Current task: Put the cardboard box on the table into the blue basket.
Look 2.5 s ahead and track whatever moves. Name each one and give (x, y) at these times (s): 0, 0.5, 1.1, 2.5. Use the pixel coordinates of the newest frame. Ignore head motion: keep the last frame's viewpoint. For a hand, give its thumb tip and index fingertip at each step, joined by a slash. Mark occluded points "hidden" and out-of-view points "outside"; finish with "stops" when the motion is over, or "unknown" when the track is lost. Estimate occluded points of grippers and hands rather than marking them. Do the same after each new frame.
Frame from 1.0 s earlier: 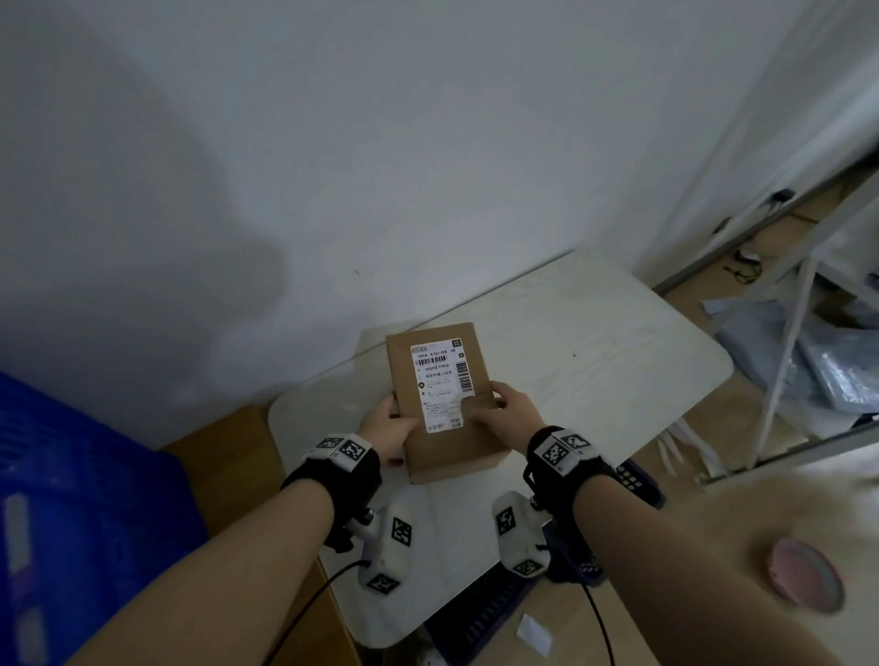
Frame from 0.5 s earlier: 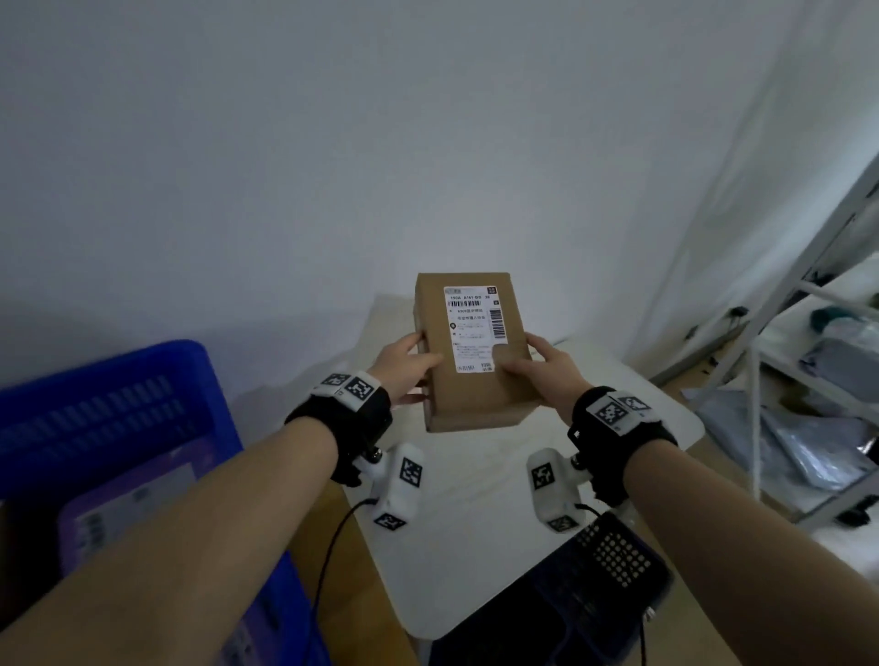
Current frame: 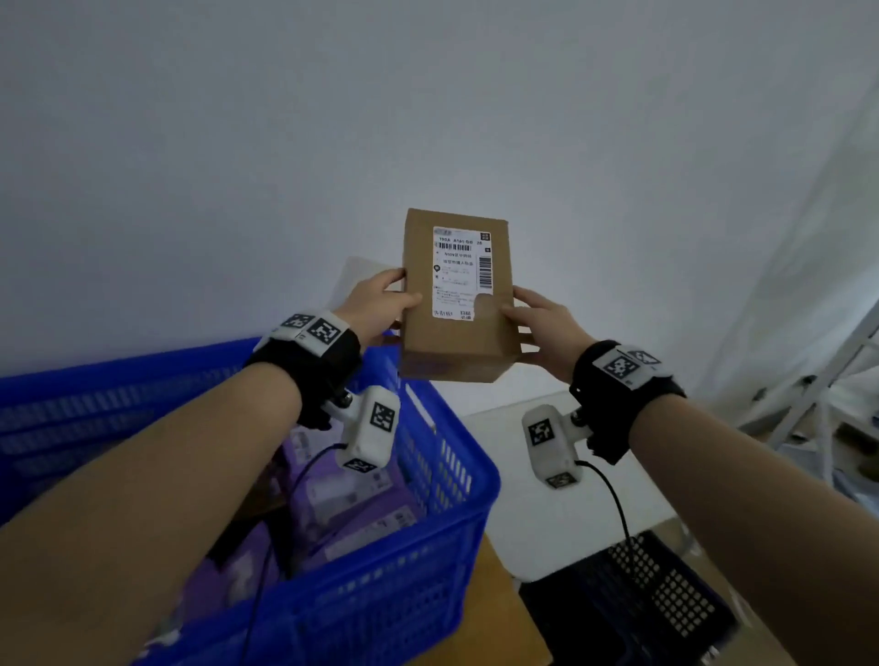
brown cardboard box with white shipping label: (459, 294) (137, 368) outside outside
left hand: (418, 297)/(412, 271) (48, 386)/(54, 351) outside outside
right hand: (502, 311)/(495, 287) (217, 379)/(208, 350) (70, 505)/(34, 469) (74, 621)/(65, 570)

